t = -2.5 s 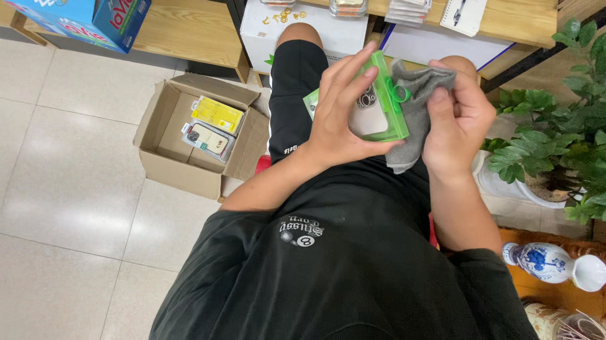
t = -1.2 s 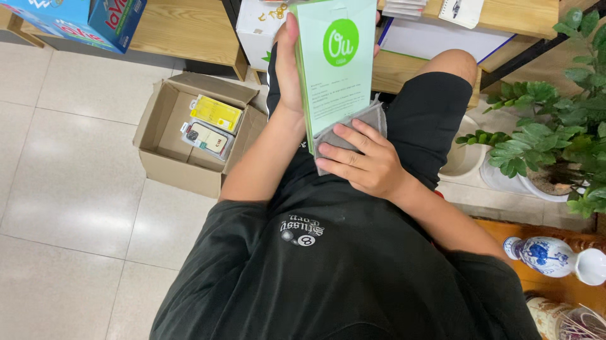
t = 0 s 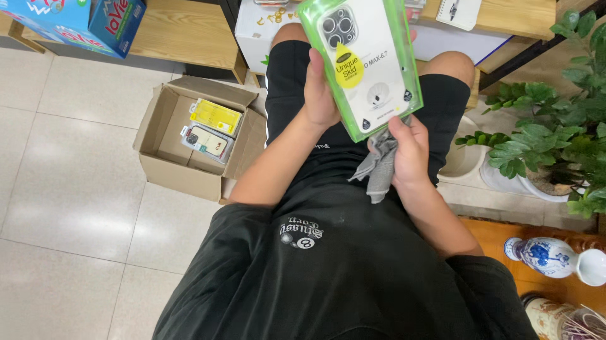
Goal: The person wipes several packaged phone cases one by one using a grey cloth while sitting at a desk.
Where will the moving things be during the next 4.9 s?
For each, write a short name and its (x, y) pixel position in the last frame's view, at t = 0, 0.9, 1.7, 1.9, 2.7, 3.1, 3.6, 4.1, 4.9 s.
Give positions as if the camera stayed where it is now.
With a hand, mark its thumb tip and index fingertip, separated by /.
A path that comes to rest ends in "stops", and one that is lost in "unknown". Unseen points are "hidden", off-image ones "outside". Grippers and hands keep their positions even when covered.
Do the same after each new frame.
green phone case package: (360, 59) (377, 98) (371, 116) (366, 83) (337, 70) (382, 31) hidden hidden outside
grey cloth: (379, 162) (457, 72) (379, 73) (361, 114) (375, 141) (395, 95) (408, 21) (395, 23) (372, 25)
left hand: (318, 46)/(367, 29) (344, 79)/(394, 79) (338, 72)/(384, 81) (328, 60)/(380, 80) (301, 42)/(355, 44) (332, 28)/(359, 29) (365, 70)/(366, 66) (376, 96)/(376, 90) (370, 6)/(358, 15)
right hand: (394, 120)/(389, 117) (470, 43)/(471, 55) (356, 106)/(347, 81) (337, 153)/(327, 127) (386, 124)/(363, 112) (398, 68)/(392, 61) outside unknown

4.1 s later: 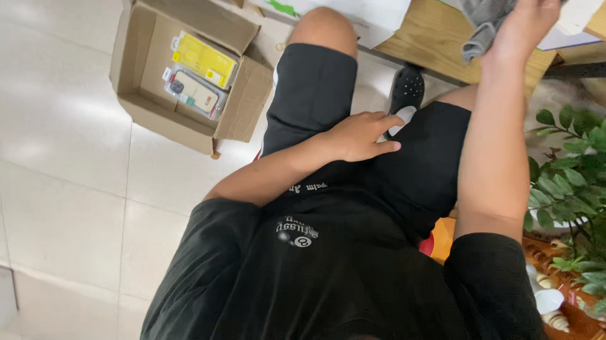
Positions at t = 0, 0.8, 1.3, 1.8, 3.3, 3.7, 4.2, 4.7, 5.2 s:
grey cloth: (462, 33) (425, 42) (453, 29) (451, 36) (395, 206) (397, 214) (368, 265) (395, 218) (399, 232)
clear package with cream and gold phone case: hidden outside outside outside (352, 206) (358, 201) (351, 229) (344, 203) (343, 223)
left hand: (397, 145)/(401, 126) (431, 11)/(409, 23) outside outside (332, 185)/(347, 183) (332, 183)/(346, 177) (318, 194)/(340, 203) (311, 180)/(337, 177) (314, 203)/(329, 204)

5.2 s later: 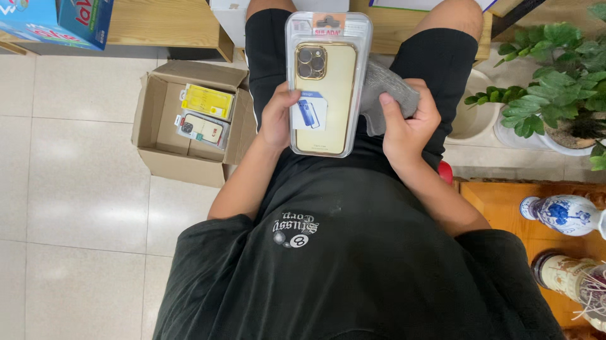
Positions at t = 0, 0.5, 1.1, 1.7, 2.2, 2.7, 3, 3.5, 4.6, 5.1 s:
grey cloth: (383, 94) (382, 98) (381, 103) (416, 63) (364, 56) (361, 72) (370, 84) (385, 96) (391, 121) (393, 115)
clear package with cream and gold phone case: (326, 85) (329, 79) (318, 70) (321, 85) (340, 95) (344, 100) (354, 72) (368, 88) (375, 110) (373, 115)
left hand: (299, 89)/(313, 88) (287, 78)/(311, 75) (284, 73)/(308, 63) (290, 71)/(332, 58) (321, 93)/(373, 88) (320, 93)/(371, 72) (324, 125)/(367, 52) (343, 150)/(368, 82) (340, 164)/(378, 92) (341, 159)/(380, 89)
right hand: (384, 92)/(393, 96) (370, 126)/(373, 60) (394, 98)/(390, 83) (434, 74)/(432, 63) (350, 157)/(347, 84) (356, 136)/(341, 91) (353, 131)/(371, 92) (402, 125)/(386, 84) (399, 161)/(383, 120) (410, 119)/(392, 89)

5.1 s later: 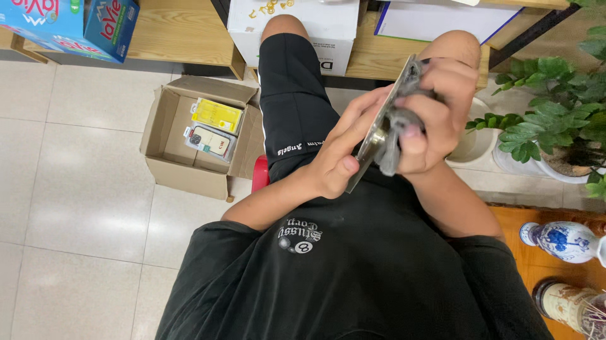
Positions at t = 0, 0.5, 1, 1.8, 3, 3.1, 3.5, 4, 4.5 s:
grey cloth: (400, 123) (388, 101) (365, 110) (350, 116) (340, 102) (343, 93) (347, 103) (358, 105) (350, 94)
clear package with cream and gold phone case: (381, 123) (361, 123) (363, 79) (350, 66) (339, 57) (349, 67) (334, 69) (342, 65) (360, 61)
left hand: (350, 162)/(387, 101) (341, 140)/(385, 101) (360, 132)/(360, 66) (329, 107)/(351, 50) (300, 46)/(358, 37) (304, 54)/(360, 47) (286, 42)/(360, 37) (302, 50)/(363, 51) (327, 72)/(366, 71)
right hand: (416, 125)/(399, 100) (391, 135)/(388, 105) (367, 148)/(363, 114) (354, 142)/(350, 109) (328, 141)/(328, 100) (333, 142)/(324, 90) (336, 151)/(319, 118) (353, 162)/(331, 123) (337, 135)/(335, 83)

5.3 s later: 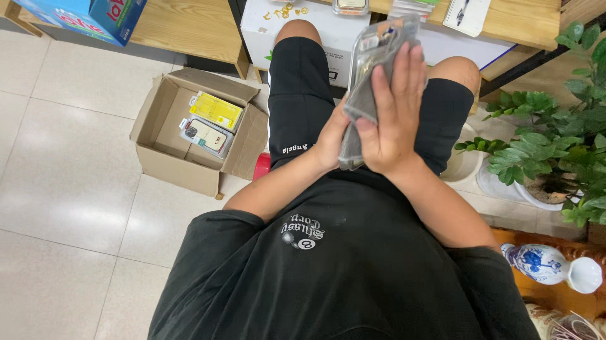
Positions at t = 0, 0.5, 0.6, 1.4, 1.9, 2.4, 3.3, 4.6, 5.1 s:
grey cloth: (371, 90) (368, 100) (371, 82) (363, 82) (368, 106) (394, 102) (408, 107) (375, 137) (422, 92)
clear package with cream and gold phone case: (374, 85) (365, 78) (362, 89) (351, 94) (361, 96) (363, 123) (362, 127) (334, 71) (374, 106)
left hand: (345, 103)/(370, 88) (333, 98)/(362, 89) (339, 103)/(363, 100) (328, 95)/(357, 91) (328, 105)/(360, 105) (357, 142)/(362, 121) (348, 139)/(354, 125) (315, 73)/(319, 51) (358, 116)/(361, 100)
right hand: (358, 126)/(372, 74) (355, 123)/(362, 88) (364, 103)/(371, 68) (357, 99)/(355, 75) (362, 123)/(364, 95) (404, 107)/(398, 80) (422, 92)/(427, 68) (386, 115)/(389, 99) (434, 70)/(441, 48)

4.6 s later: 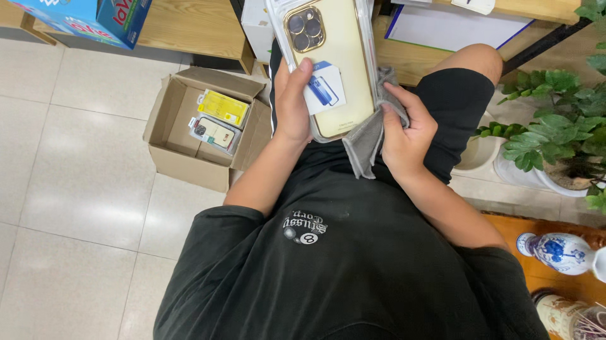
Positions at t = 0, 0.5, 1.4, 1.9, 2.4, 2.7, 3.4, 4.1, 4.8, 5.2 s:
grey cloth: (376, 127) (421, 78) (431, 70) (420, 75) (415, 89) (411, 84) (459, 55) (417, 70) (382, 132) (378, 105)
clear package with cream and gold phone case: (329, 61) (372, 95) (371, 108) (373, 113) (373, 114) (372, 112) (340, 72) (350, 70) (369, 63) (326, 69)
left hand: (308, 65)/(312, 42) (355, 107)/(359, 90) (360, 119)/(365, 112) (365, 127)/(362, 126) (365, 131)/(363, 132) (364, 129)/(356, 132) (321, 79)/(330, 58) (334, 72)/(348, 61) (342, 34)/(361, 38) (303, 45)/(312, 56)
right hand: (386, 103)/(389, 86) (433, 53)/(439, 30) (418, 59)/(425, 22) (421, 29)/(431, 26) (401, 57)/(418, 45) (402, 42)/(422, 37) (530, 8)/outside (455, 55)/(430, 38) (413, 84)/(381, 66) (407, 89)/(378, 81)

